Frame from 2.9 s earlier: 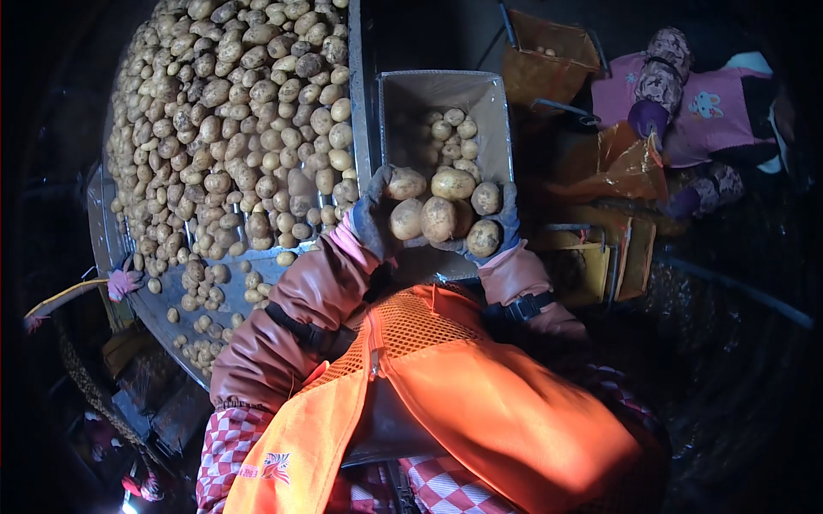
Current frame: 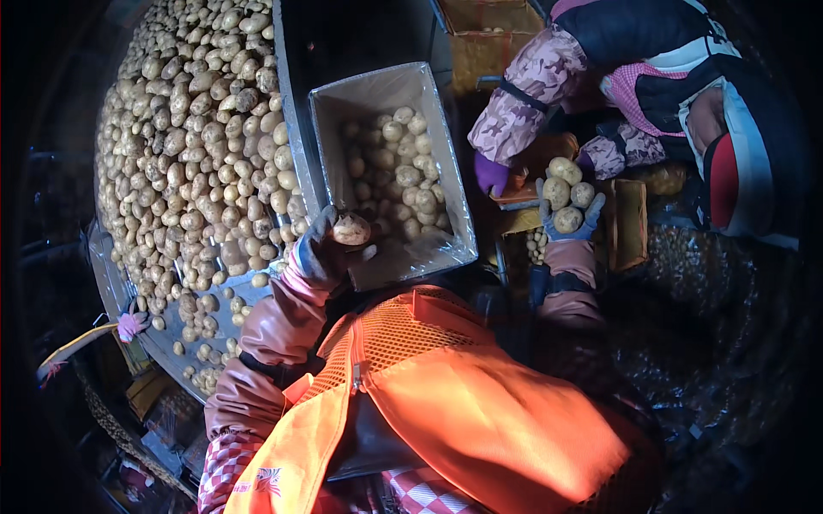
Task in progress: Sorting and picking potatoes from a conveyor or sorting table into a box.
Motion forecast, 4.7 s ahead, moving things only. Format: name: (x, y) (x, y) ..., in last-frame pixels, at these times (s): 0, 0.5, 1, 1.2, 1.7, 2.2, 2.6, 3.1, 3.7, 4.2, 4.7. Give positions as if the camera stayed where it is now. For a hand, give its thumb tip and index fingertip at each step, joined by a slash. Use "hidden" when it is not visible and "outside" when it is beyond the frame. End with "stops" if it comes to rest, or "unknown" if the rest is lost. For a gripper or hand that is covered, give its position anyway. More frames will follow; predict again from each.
handful of large potatoes: (566, 194) (548, 167) hidden hidden hidden hidden hidden hidden hidden hidden hidden
large brown blemished potato: (351, 230) (351, 233) (339, 233) (375, 249) (553, 163) hidden hidden hidden hidden hidden hidden
oval tan potato: hidden hidden hidden hidden hidden hidden hidden (277, 314) (266, 376) (281, 338) (287, 326)
round tan potato: hidden hidden hidden hidden hidden hidden hidden hidden (240, 366) (249, 347) (262, 322)
left hand: (373, 254)/(360, 222) (360, 250)/(352, 218) (355, 254)/(344, 215) (374, 255)/(374, 224) (279, 252)/(293, 247) (248, 303)/(257, 296) (266, 342)/(264, 331) (264, 347)/(243, 331) (263, 387)/(253, 378) (242, 363)/(232, 353) (247, 332)/(243, 323)
right hand: (604, 197)/(572, 170) (579, 168)/(559, 163) (531, 176)/(506, 169) (436, 235)/(411, 219) (564, 138)/(544, 143) (549, 136)/(541, 132) (500, 101)/(482, 76) (262, 239)/(254, 250) (242, 312)/(233, 283) (249, 336)/(258, 335) (250, 322)/(250, 320)

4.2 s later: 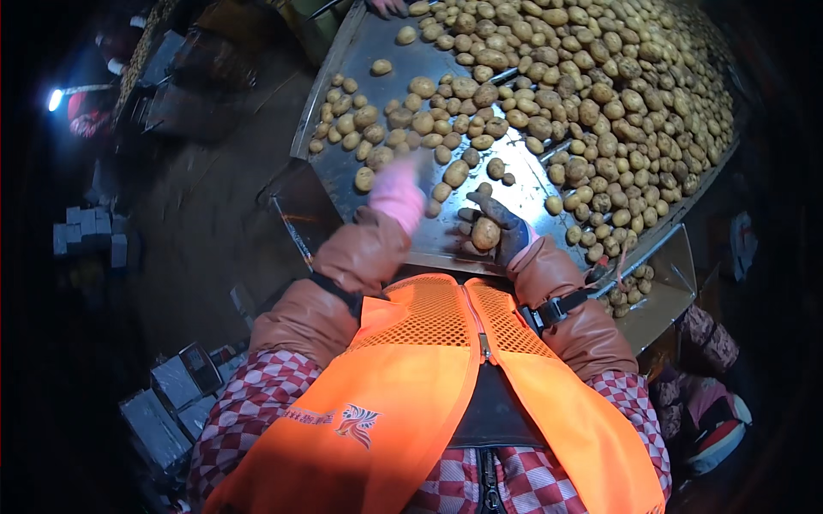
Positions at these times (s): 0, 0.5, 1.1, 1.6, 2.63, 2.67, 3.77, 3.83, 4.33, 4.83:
oval tan potato: (485, 233) (521, 249) (643, 358) hidden hidden hidden hidden hidden hidden hidden
round tan potato: (432, 178) (486, 200) (655, 350) hidden hidden hidden hidden hidden hidden hidden
left hand: (417, 175)/(422, 158) (462, 179)/(461, 167) (430, 194)/(433, 160) (470, 220)/(476, 189) (470, 111)/(480, 95) (470, 109)/(476, 90) (468, 192)/(470, 156) (465, 201)/(478, 167) (404, 184)/(393, 157) (488, 143)/(492, 131)
right hand: (493, 200)/(472, 198) (528, 211)/(505, 196) (665, 360)/(662, 349) (690, 223)/(675, 194) (530, 132)/(504, 127) (533, 132)/(504, 128) (677, 282)/(672, 264) (676, 245)/(664, 226) (564, 194)/(584, 172) (515, 206)/(504, 185)

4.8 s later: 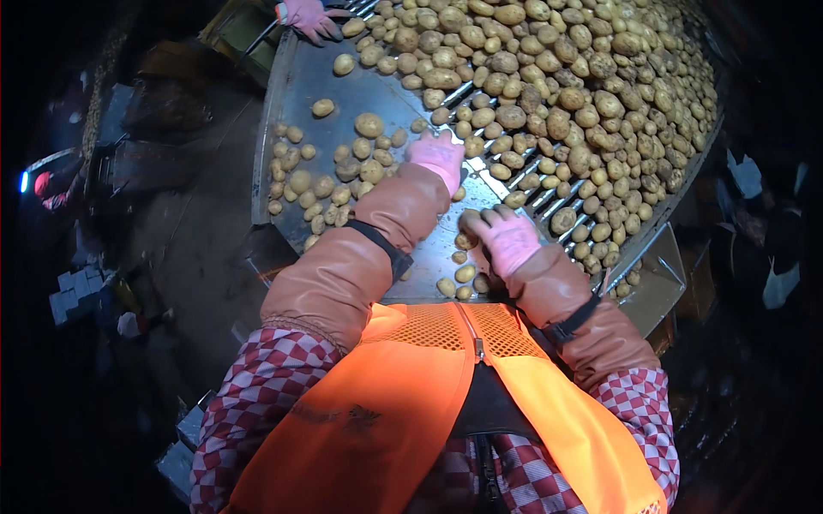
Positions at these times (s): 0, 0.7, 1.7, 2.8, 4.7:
handful of large potatoes: hidden (487, 213) (490, 189) (657, 323) hidden
left hand: (450, 173)/(453, 158) (487, 223)/(488, 178) (440, 95)/(440, 69) (558, 210)/(562, 226) (451, 256)/(454, 226)
right hand: (485, 243)/(471, 223) (487, 179)/(456, 175) (481, 175)/(457, 164) (675, 335)/(662, 333) (696, 312)/(700, 287)

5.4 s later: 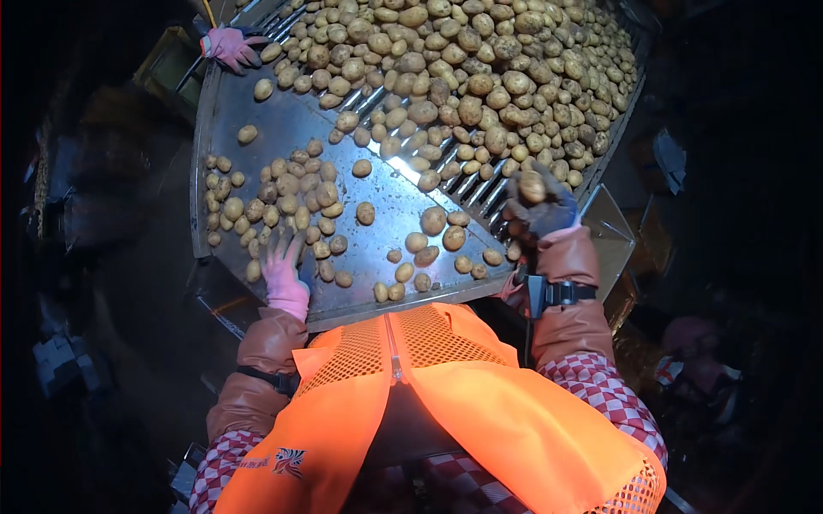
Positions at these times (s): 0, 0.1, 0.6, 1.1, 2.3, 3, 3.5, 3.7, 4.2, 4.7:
small handful of potatoes: (531, 188) (547, 185) (490, 130) (480, 168) (596, 284) hidden hidden hidden hidden hidden
left hand: (310, 258)/(306, 232) (304, 257)/(296, 229) (320, 241)/(312, 213) (408, 136)/(410, 114) (298, 192)/(271, 175) (303, 258)/(294, 240) (316, 250)/(310, 229) (317, 264)/(314, 239) (292, 289)/(291, 255) (261, 253)/(262, 224)
right hand: (538, 174)/(524, 165) (549, 153)/(539, 149) (468, 143)/(479, 114) (511, 154)/(478, 140) (615, 279)/(607, 271) (471, 146)/(470, 136) (660, 232)/(651, 218) (597, 190)/(588, 176) (393, 246)/(393, 207) (445, 156)/(466, 131)

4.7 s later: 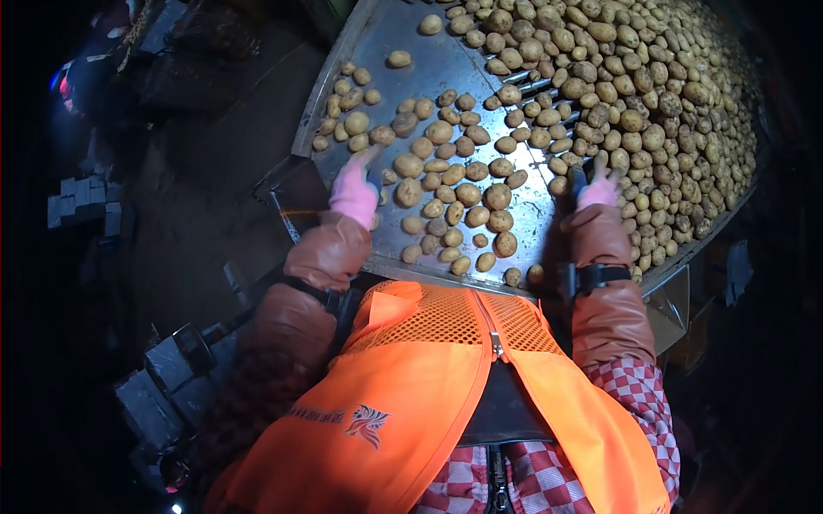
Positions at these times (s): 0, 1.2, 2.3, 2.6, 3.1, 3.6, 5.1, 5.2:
pair of tan potatoes: hidden hidden hidden hidden hidden hidden (593, 148) (583, 163)
left hand: (365, 177)/(378, 150) (352, 97)/(338, 73) (441, 210)/(448, 187) (411, 221)/(417, 196) (394, 205)/(409, 178) (451, 103)/(457, 83) (401, 177)/(421, 142) (403, 178)/(420, 143)
right hand: (576, 170)/(601, 157) (559, 189)/(524, 180) (669, 341)/(661, 315) (612, 257)/(607, 242) (501, 187)/(504, 165) (483, 197)/(487, 167) (590, 152)/(601, 133) (578, 167)/(587, 143)

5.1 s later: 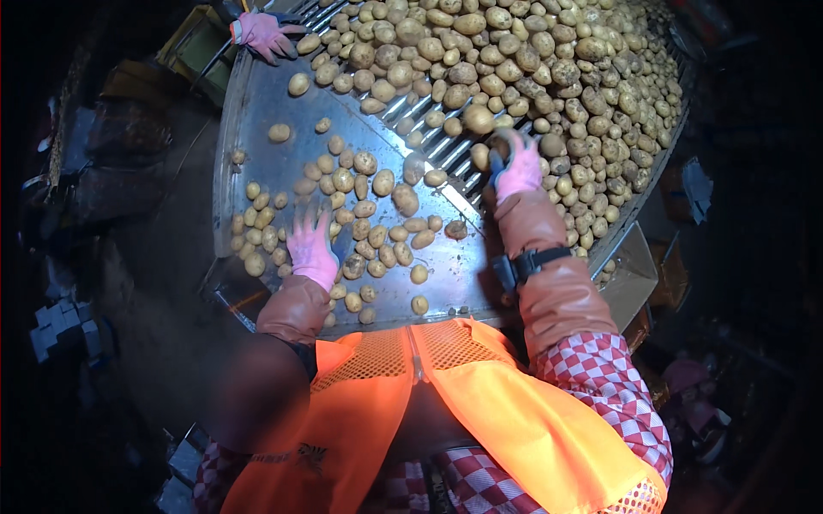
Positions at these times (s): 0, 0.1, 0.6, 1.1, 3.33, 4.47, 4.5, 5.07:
pair of tan potatoes: (496, 149) (490, 170) (495, 170) (473, 168) hidden hidden hidden hidden
left hand: (321, 244)/(327, 204) (324, 243)/(326, 206) (385, 229)/(384, 199) (364, 213)/(363, 186) (378, 262)/(378, 232) (345, 207)/(345, 176) (351, 203)/(353, 173) (346, 284)/(347, 262)
right hand: (494, 154)/(501, 131) (484, 176)/(488, 148) (497, 140)/(484, 141) (475, 150)/(458, 136) (648, 320)/(637, 288) (433, 202)/(430, 178) (441, 203)/(438, 181) (432, 291)/(427, 281)

